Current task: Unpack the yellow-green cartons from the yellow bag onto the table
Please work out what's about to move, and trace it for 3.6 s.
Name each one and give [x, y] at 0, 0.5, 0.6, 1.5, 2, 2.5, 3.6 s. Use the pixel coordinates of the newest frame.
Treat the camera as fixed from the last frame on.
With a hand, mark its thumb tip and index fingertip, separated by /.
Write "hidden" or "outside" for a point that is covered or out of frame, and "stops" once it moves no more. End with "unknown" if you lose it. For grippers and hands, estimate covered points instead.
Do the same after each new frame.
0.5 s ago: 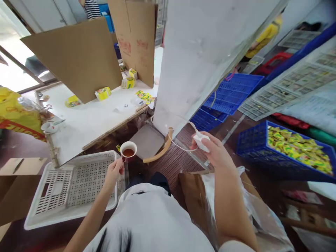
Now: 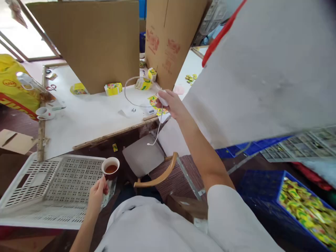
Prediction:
dark red paper cup of tea: [111, 168] [134, 135] [137, 127] [144, 116] stops
white charger with cable: [161, 98] [161, 89] [161, 101] [160, 108] [160, 108] hidden hidden
left hand: [106, 177]/[105, 189] [134, 135]/[135, 142] [136, 127]/[137, 134] [142, 115]/[144, 121] [126, 141]/[125, 144] [92, 251]/outside outside
right hand: [156, 89]/[159, 96] [158, 90]/[162, 89] [158, 101]/[162, 100] [149, 111]/[152, 105] [149, 117]/[151, 113] [137, 179]/[136, 172] unknown

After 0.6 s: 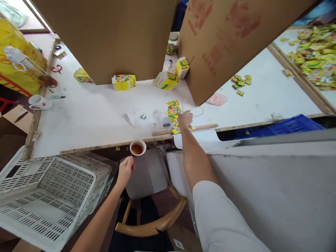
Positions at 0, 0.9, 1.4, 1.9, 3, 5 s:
dark red paper cup of tea: [138, 148] [154, 127] stops
white charger with cable: [184, 112] [180, 121] [180, 121] hidden hidden hidden
left hand: [133, 157]/[132, 166] [151, 129]/[151, 136] [118, 167]/[119, 165] outside outside unknown
right hand: [180, 113]/[186, 113] [163, 122]/[170, 114] [159, 135]/[163, 129] [120, 221]/[123, 207] unknown

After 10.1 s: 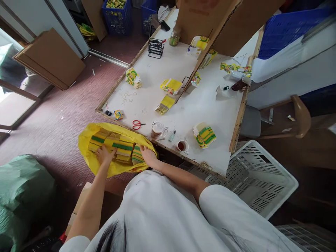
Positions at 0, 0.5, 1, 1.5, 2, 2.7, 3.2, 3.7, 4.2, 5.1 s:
left hand: [115, 148]/[102, 146] [113, 152]/[102, 147] [115, 151]/[101, 149] [116, 151]/[100, 148] [115, 152]/[99, 147] [115, 154]/[102, 148] [118, 152]/[106, 146] [138, 140]/[127, 134] [134, 125]/[122, 121] [118, 140]/[113, 139]
right hand: [145, 154]/[139, 145] [143, 150]/[136, 145] [139, 155]/[133, 151] [140, 155]/[133, 152] [142, 160]/[131, 153] [143, 168]/[138, 164] [163, 142]/[170, 131] [156, 136]/[160, 122] [157, 137]/[161, 126] [153, 131]/[156, 122]

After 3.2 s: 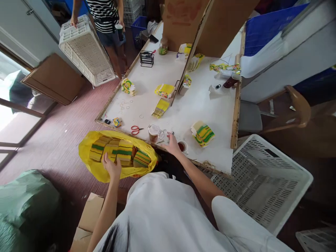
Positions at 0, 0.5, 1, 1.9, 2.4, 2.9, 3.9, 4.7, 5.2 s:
clear plastic bottle of tea: [154, 133] [153, 132] [156, 133] [150, 128] [149, 128] [148, 127] hidden [224, 151] [221, 156]
left hand: [117, 157]/[106, 152] [135, 144]/[124, 138] [130, 130]/[119, 126] [116, 145]/[112, 144] [115, 151]/[112, 151] [120, 149]/[117, 149] [131, 145]/[127, 144] [138, 144]/[135, 143] [128, 149]/[127, 148]
right hand: [161, 144]/[167, 133] [153, 138]/[156, 125] [154, 139]/[158, 129] [150, 134]/[153, 125] [152, 132]/[153, 125] [150, 134]/[154, 131] unknown

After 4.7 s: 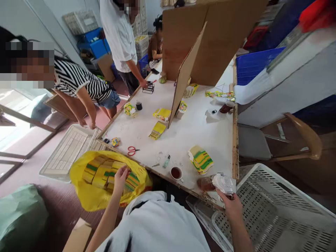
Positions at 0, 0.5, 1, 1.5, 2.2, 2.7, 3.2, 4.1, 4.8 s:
clear plastic bottle of tea: [217, 184] [213, 191] [208, 186] stops
stack of flat yellow-green cartons: [132, 182] [132, 182] [132, 182] [131, 185] [129, 181] [146, 153] [178, 147] [179, 131] [179, 131]
stack of flat yellow-green cartons: [118, 179] [118, 179] [118, 179] [119, 174] [116, 175] [120, 174] [111, 173] [165, 152] [179, 141]
left hand: [129, 168]/[128, 166] [119, 173]/[119, 171] [101, 183]/[96, 179] [121, 176]/[111, 171] [122, 171]/[112, 168] [127, 175]/[114, 171] [118, 175]/[105, 170] [166, 145]/[156, 143] [152, 163]/[149, 165]
right hand: [218, 190]/[224, 191] [217, 200]/[223, 202] [182, 205]/[184, 208] [136, 191]/[125, 183] [135, 185]/[122, 176] [146, 149]/[148, 144] [174, 146]/[185, 144] [169, 146]/[162, 147] [177, 146]/[177, 133]

